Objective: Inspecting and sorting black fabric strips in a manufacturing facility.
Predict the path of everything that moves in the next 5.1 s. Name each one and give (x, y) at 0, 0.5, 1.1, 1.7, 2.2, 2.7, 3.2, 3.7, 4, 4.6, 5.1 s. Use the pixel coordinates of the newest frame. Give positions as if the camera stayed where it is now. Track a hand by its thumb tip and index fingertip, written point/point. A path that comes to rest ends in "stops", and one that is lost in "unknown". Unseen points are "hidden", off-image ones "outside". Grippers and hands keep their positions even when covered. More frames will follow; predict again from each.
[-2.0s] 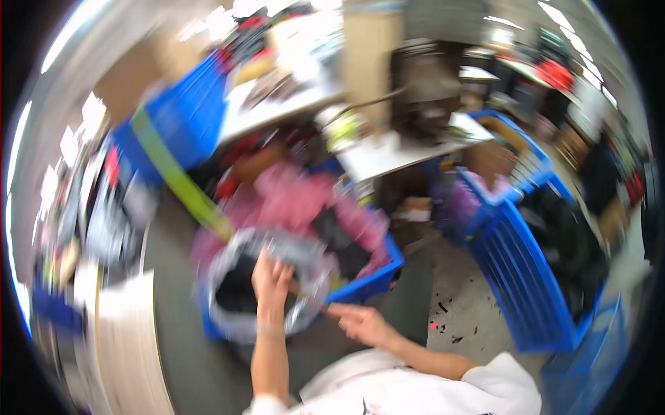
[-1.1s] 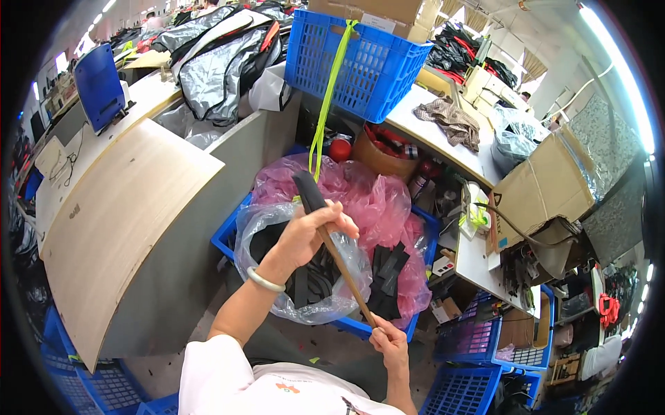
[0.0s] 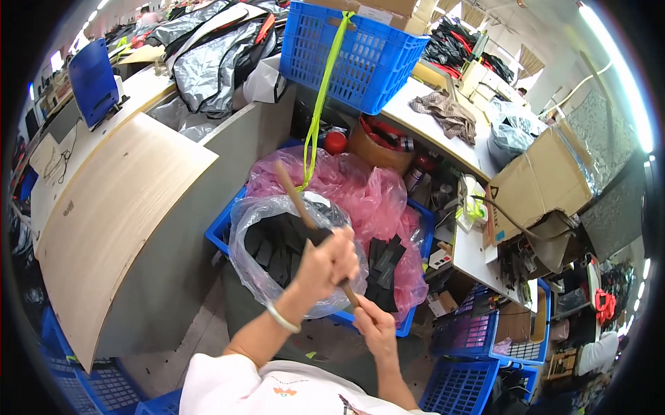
wooden stick: (319, 237) (330, 267) (322, 244) stops
short black fabric sleeve: (328, 252) (331, 274) (306, 293) (327, 304) (328, 315) (321, 308) (315, 315) (288, 313) (256, 310) (254, 301) (287, 260)
long black webbing strap: hidden hidden hidden hidden hidden hidden hidden hidden hidden (293, 283) (321, 268)
left hand: (337, 222)/(332, 253) (330, 247)/(341, 271) (296, 270)/(322, 274) (320, 284)/(336, 288) (314, 289)/(332, 288) (312, 284)/(333, 281) (324, 323)/(329, 327) (278, 298)/(290, 298) (265, 302)/(275, 305) (263, 293)/(272, 293) (306, 256)/(310, 252)
right hand: (361, 316)/(357, 300) (359, 335)/(355, 322) (349, 277)/(350, 270) (331, 313)/(332, 318) (339, 327)/(343, 318) (340, 316)/(334, 317) (330, 314)/(333, 303) (304, 305)/(305, 306) (301, 293)/(297, 291) (296, 284)/(294, 281) (327, 261)/(334, 252)

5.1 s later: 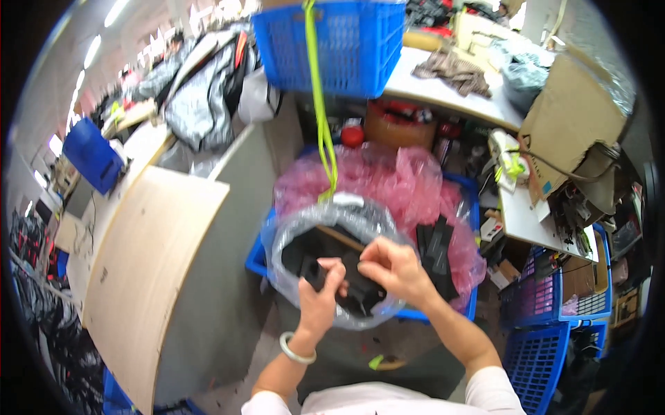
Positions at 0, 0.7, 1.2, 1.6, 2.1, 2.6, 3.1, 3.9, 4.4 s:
short black fabric sleeve: (320, 278) (384, 260) (384, 275) (381, 282) (365, 279) (363, 279) (368, 281) (397, 332) (394, 353)
long black webbing strap: (359, 278) (454, 295) (443, 311) (435, 316) (400, 315) (381, 304) (389, 314) (382, 358) (382, 361)
left hand: (339, 269)/(343, 264) (380, 236)/(387, 246) (381, 252)/(390, 258) (376, 261)/(385, 260) (366, 257)/(376, 263) (380, 264)/(377, 268) (400, 281)/(395, 284) (408, 357)/(403, 349) (382, 362)/(386, 371)
right hand: (363, 269)/(369, 258) (449, 293)/(456, 294) (431, 301)/(439, 300) (413, 305)/(414, 306) (382, 323)/(389, 298) (377, 311)/(375, 296) (395, 328)/(401, 306) (422, 319)/(418, 309) (412, 338)/(415, 332)

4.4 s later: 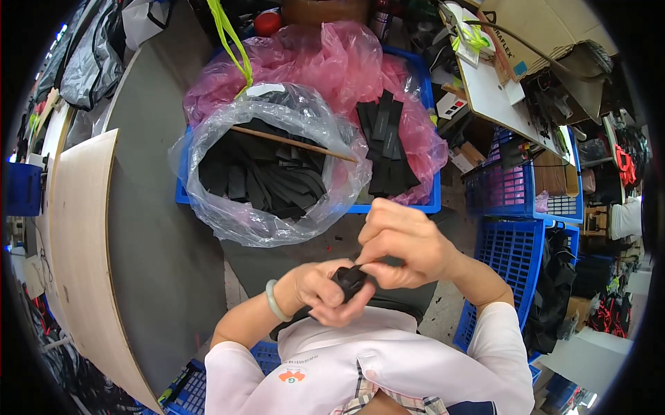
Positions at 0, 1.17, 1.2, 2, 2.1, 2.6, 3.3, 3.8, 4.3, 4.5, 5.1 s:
short black fabric sleeve: (348, 283) (348, 251) (348, 251) (362, 269) (363, 270) (367, 216) (391, 144) (368, 120) stops
long black webbing strap: (332, 301) (342, 291) (342, 289) (361, 273) (371, 255) (366, 211) (390, 139) (369, 125) stops
short black fabric sleeve: hidden hidden hidden hidden hidden hidden hidden hidden (285, 218) (285, 215) (278, 198)
left hand: (334, 301)/(343, 308) (371, 265)/(370, 259) (372, 267)/(373, 266) (374, 283)/(385, 288) (375, 277)/(384, 282) (369, 235)/(379, 243) (381, 186)/(384, 189) (253, 200)/(252, 199) (280, 224)/(275, 218) (281, 221)/(278, 216) (281, 191)/(293, 187)
right hand: (369, 261)/(372, 254) (368, 235)/(369, 229) (365, 238)/(366, 230) (382, 231)/(380, 223) (383, 205)/(382, 199) (360, 179)/(362, 180) (391, 133)/(400, 140) (305, 186)/(309, 180) (314, 181)/(317, 177) (308, 160)/(311, 158) (318, 210)/(314, 197)

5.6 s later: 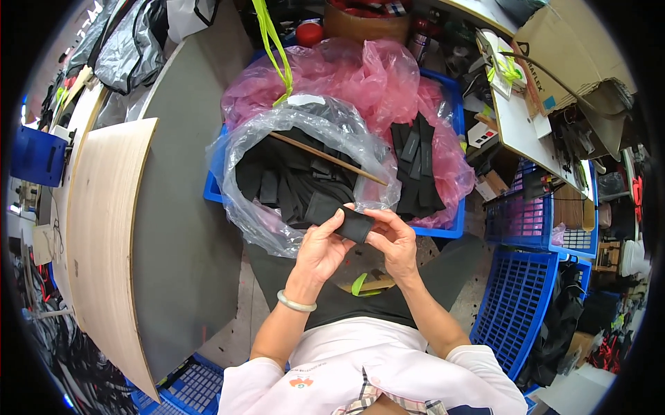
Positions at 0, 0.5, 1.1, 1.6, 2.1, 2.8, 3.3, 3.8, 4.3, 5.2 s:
short black fabric sleeve: (340, 218) (359, 201) (365, 192) (357, 218) (360, 221) (351, 207) (366, 204) (368, 218) (368, 215) (365, 241)
left hand: (337, 213)/(348, 209) (346, 214)/(335, 200) (364, 209)/(359, 204) (352, 220)/(348, 219) (342, 218)/(344, 218) (341, 211)/(342, 210) (354, 202)/(362, 199) (360, 218)/(365, 216) (358, 214)/(360, 222) (362, 242)/(357, 248)
right hand: (368, 237)/(368, 213) (388, 219)/(388, 208) (379, 207)/(379, 199) (361, 220)/(363, 222) (360, 204)/(370, 218) (359, 214)/(364, 213) (380, 202)/(399, 186) (378, 214)/(384, 206) (377, 209)/(389, 200) (377, 254)/(374, 229)

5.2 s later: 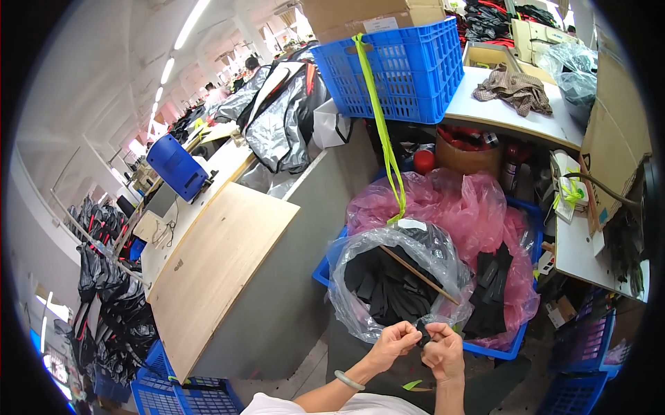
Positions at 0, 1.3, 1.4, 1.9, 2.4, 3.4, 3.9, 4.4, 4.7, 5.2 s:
short black fabric sleeve: (422, 334) (418, 323) (420, 323) (423, 320) (426, 303) (412, 306) (411, 312) (392, 323) (394, 325) (428, 294)
left hand: (419, 334)/(415, 338) (411, 325)/(418, 320) (412, 323)/(415, 319) (417, 320)/(430, 309) (413, 310)/(422, 298) (395, 309)/(408, 297) (396, 309)/(411, 299) (390, 291)/(403, 298) (399, 297)/(406, 299) (435, 270)/(434, 284)
right hand: (427, 345)/(431, 326) (423, 326)/(427, 307) (422, 329)/(428, 313) (428, 320)/(437, 312) (438, 305)/(440, 297) (418, 313)/(415, 301) (431, 312)/(418, 318) (397, 339)/(397, 336) (394, 335)/(401, 336) (424, 306)/(417, 305)

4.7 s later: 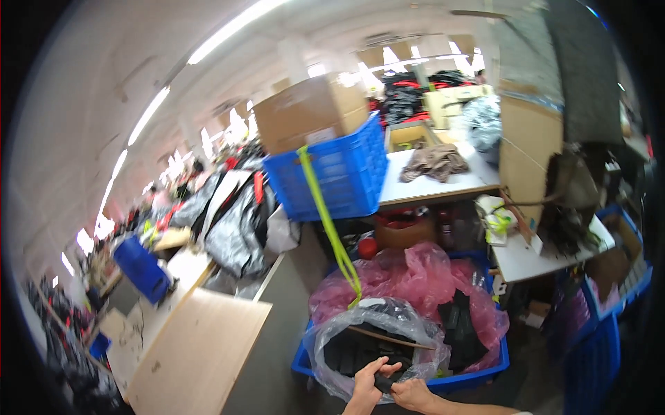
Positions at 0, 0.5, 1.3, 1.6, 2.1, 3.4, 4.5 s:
wooden stick: (391, 339) (391, 339) (391, 339) (391, 339) (391, 339) (390, 343) (366, 363)
short black fabric sleeve: (386, 383) (406, 349) (414, 347) (407, 348) (393, 350) (348, 358) (365, 364)
left hand: (381, 360)/(388, 360) (404, 328)/(407, 339) (409, 326)/(412, 338) (398, 330)/(403, 341) (393, 334)/(394, 346) (337, 344)/(346, 350) (370, 353)/(372, 367)
right hand: (389, 391)/(395, 390) (405, 359)/(399, 361) (417, 351)/(419, 355) (411, 348)/(410, 353) (389, 359)/(386, 356) (426, 356)/(427, 352) (418, 397)/(411, 386)

